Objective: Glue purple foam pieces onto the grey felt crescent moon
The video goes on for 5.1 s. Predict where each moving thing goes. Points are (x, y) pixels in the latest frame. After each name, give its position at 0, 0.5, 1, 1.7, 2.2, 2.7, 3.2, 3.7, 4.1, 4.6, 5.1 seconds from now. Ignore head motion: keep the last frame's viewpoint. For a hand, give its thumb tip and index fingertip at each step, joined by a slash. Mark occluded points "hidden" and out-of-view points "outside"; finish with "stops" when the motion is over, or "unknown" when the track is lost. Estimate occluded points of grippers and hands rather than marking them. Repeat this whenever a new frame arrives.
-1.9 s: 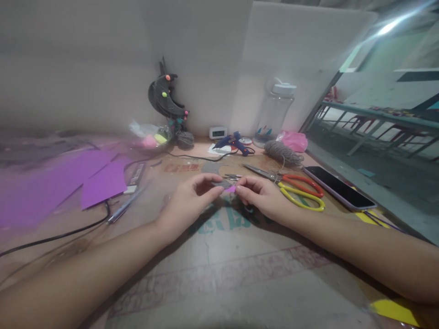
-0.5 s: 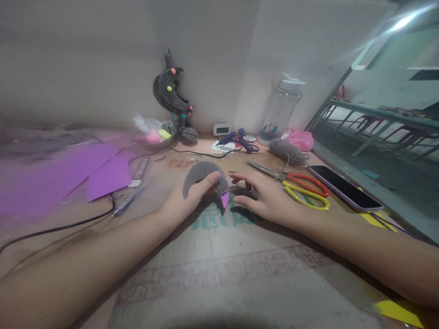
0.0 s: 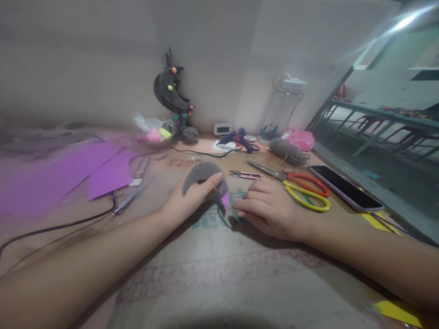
grey yarn-wrapped crescent moon with purple tip: (206, 173) (207, 169) (207, 167) (206, 164) stops
blue hot glue gun: (235, 139) (235, 139) (235, 139) (249, 131) (267, 175) (259, 191) (256, 192) (257, 192) (258, 190) (259, 188) (258, 185)
left hand: (221, 174)/(213, 187) (217, 173)/(210, 187) (218, 170)/(214, 187) (215, 170)/(212, 185) (215, 169)/(210, 187) stops
right hand: (239, 214)/(235, 210) (253, 165)/(251, 165) (246, 148)/(248, 136) (245, 142)/(245, 144) (257, 185)/(260, 187) (253, 200)/(260, 200) (250, 202)/(259, 202) (251, 201)/(259, 201) (251, 200)/(257, 199) (251, 198)/(254, 193) (249, 193)/(249, 186)

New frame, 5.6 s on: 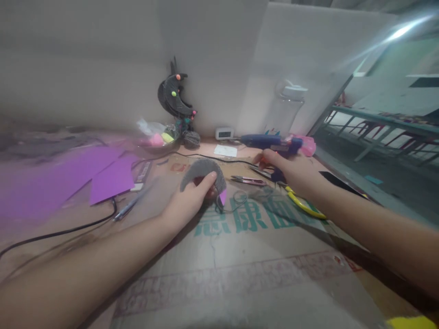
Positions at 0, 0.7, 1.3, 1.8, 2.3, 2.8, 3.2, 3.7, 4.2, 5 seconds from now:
grey yarn-wrapped crescent moon with purple tip: (205, 169) (205, 171) (206, 170) (209, 175) (211, 176) (209, 176) (210, 176) (215, 181) (218, 181) (230, 175)
blue hot glue gun: (272, 143) (241, 140) stops
left hand: (214, 172)/(211, 192) (213, 173)/(213, 191) (216, 173)/(214, 185) (218, 180)/(214, 193) (221, 181)/(215, 194) (220, 180)/(215, 194) (221, 180)/(215, 195) (227, 186)/(222, 201) (228, 188)/(220, 203) (234, 199)/(227, 201)
right hand: (260, 152)/(257, 162) (243, 147)/(250, 139) (230, 217)/(227, 222) (250, 185)/(247, 187) (241, 198)/(240, 189) (245, 203)/(250, 192) (243, 200)/(242, 202) (242, 195)/(241, 199) (249, 187)/(238, 190) (244, 187)/(247, 197)

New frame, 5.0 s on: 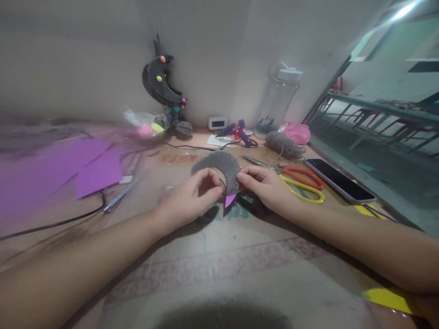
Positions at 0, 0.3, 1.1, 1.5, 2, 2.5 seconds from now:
left hand: (224, 188)/(218, 190) (223, 187)/(227, 179) (224, 188)/(230, 179) (220, 184)/(226, 184) (224, 191)/(228, 179) (224, 188)/(229, 178)
right hand: (235, 175)/(239, 186) (236, 175)/(240, 185) (237, 176)/(238, 189) (234, 187)/(236, 195) (235, 184)/(240, 192) (239, 178)/(241, 191)

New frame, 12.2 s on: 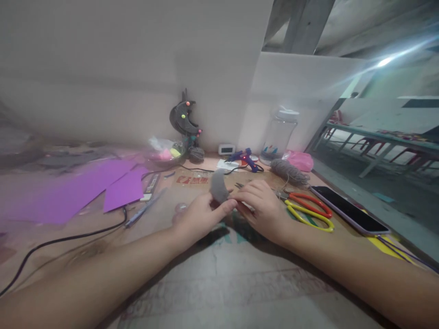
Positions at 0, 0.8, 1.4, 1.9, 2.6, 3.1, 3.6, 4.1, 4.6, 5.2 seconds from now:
grey yarn-wrapped crescent moon with purple tip: (218, 186) (214, 179) (214, 180) (215, 179) (215, 178) (215, 180) (214, 183) stops
blue hot glue gun: (244, 157) (244, 157) (244, 157) (244, 157) (242, 156) (250, 152) (279, 195) (270, 214) stops
left hand: (237, 200)/(236, 198) (225, 186)/(222, 190) (224, 187)/(221, 192) (224, 187)/(221, 193) (223, 188)/(218, 195) (224, 189)/(219, 195) (223, 190)/(219, 194) stops
right hand: (234, 202)/(232, 203) (242, 189)/(243, 186) (250, 182)/(251, 178) (261, 178)/(257, 171) (245, 163)/(247, 158) (247, 158)/(249, 164) (266, 203)/(270, 202) (259, 224)/(268, 221) stops

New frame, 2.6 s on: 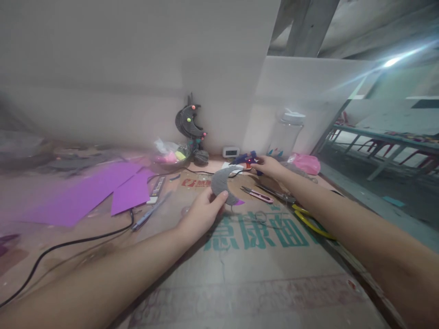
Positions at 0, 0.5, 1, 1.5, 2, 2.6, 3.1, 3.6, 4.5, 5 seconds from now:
blue hot glue gun: (247, 159) (255, 155) (288, 200) (279, 220) (277, 219) (276, 219) (276, 219) (278, 215) (293, 183) (253, 156)
right hand: (250, 166)/(252, 161) (251, 162)/(254, 168) (274, 208)/(278, 207) (267, 229)/(275, 227) (266, 228)/(275, 226) (265, 227)/(277, 227) (266, 228)/(276, 227) (268, 224)/(279, 223) (282, 188)/(283, 202) (251, 163)/(253, 162)

